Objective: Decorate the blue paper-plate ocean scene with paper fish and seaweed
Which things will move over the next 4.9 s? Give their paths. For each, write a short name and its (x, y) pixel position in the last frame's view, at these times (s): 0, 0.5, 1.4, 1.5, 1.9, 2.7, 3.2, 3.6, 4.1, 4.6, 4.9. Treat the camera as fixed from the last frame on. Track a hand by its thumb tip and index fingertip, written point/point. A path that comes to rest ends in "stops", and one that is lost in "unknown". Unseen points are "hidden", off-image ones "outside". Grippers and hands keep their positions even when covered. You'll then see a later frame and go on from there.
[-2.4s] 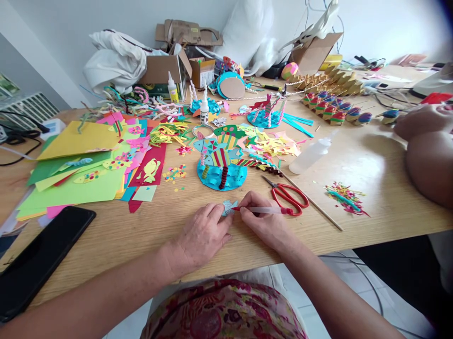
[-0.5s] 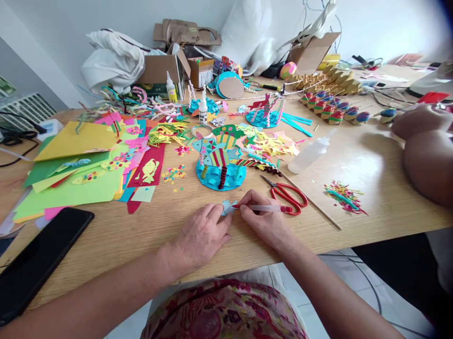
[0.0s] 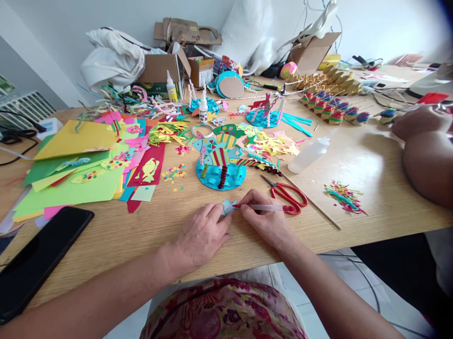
red pen with translucent barrel: (263, 207) (263, 208) (263, 207) (263, 206) (262, 207) (263, 207) (264, 208) (274, 206) (270, 220) (251, 216) (251, 215)
left hand: (226, 234)/(233, 216) (225, 234)/(232, 218) (226, 234)/(232, 217) (226, 234)/(233, 218) (227, 233)/(232, 219) (225, 233)/(232, 219) (225, 233)/(231, 220) (226, 232)/(232, 217) (213, 216)/(222, 205) (216, 216)/(218, 206) (217, 212)/(222, 206)
right hand: (244, 207)/(243, 210) (244, 208)/(244, 212) (244, 207)/(244, 211) (244, 207)/(244, 211) (244, 205)/(243, 208) (245, 207)/(244, 210) (246, 208)/(246, 211) (249, 200)/(247, 203) (253, 210)/(242, 203) (239, 210)/(229, 203) (240, 210)/(232, 201)

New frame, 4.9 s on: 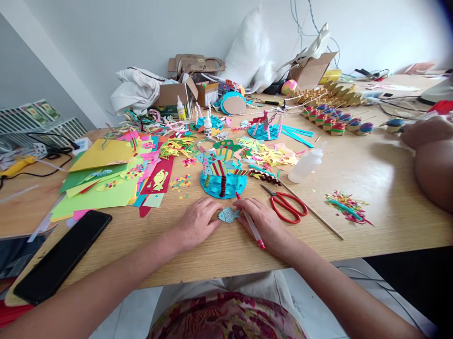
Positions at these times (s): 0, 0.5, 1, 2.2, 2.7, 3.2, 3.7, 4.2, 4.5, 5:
red pen with translucent barrel: (250, 222) (257, 228) (260, 233) (268, 235) (269, 231) (270, 234) stops
small light blue paper fish: (228, 215) (227, 218) (226, 226) (127, 168) hidden hidden hidden hidden hidden hidden
plain yellow paper fish: (160, 178) (160, 178) (160, 178) (160, 178) (160, 178) (160, 178) (159, 178) (154, 175) (155, 172) (149, 171)
left hand: (218, 219)/(223, 213) (221, 217)/(225, 212) (218, 223)/(223, 222) (121, 170)/(124, 167) (145, 150)/(142, 148) (161, 181)/(164, 173) (160, 180)/(160, 173) (157, 169)/(154, 169) (155, 167)/(155, 166) (152, 166)/(156, 162)
right hand: (239, 217)/(232, 208) (240, 223)/(237, 213) (237, 224)/(236, 219) (250, 225)/(248, 221) stops

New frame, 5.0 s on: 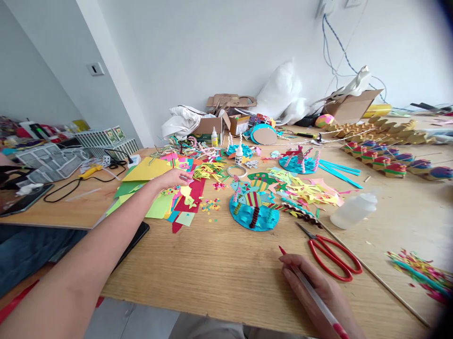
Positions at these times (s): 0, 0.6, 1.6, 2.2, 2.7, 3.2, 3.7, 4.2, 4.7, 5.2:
red pen with translucent barrel: (311, 291) (321, 300) (296, 267) (309, 268) (301, 266) (297, 269) (295, 269) (294, 269) (296, 271) (298, 270)
plain yellow paper fish: (185, 190) (218, 219) (264, 259) stops
left hand: (188, 185)/(191, 182) (220, 209)/(216, 210) (255, 261)/(254, 250) (253, 272)/(257, 271) (257, 278)/(262, 271) stops
right hand: (285, 268)/(281, 264) (286, 270)/(283, 264) (279, 251)/(274, 242) (283, 245)/(277, 240) (276, 258)/(277, 262) (272, 259)/(271, 263) (270, 260)/(269, 262) (270, 259)/(269, 263) (272, 263)/(272, 266) (273, 259)/(272, 265)

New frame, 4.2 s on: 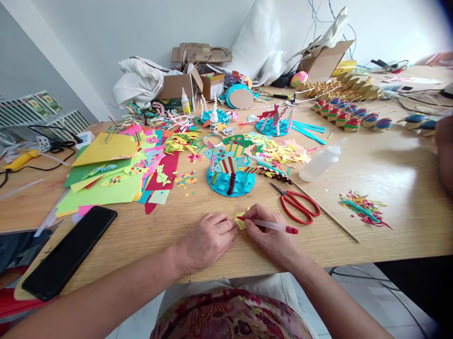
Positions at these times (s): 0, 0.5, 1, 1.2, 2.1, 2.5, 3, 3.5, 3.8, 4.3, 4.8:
right hand: (246, 220)/(246, 223) (248, 222)/(248, 226) (249, 219)/(248, 224) (249, 220)/(248, 223) (249, 222)/(248, 225) (252, 223)/(251, 228) stops

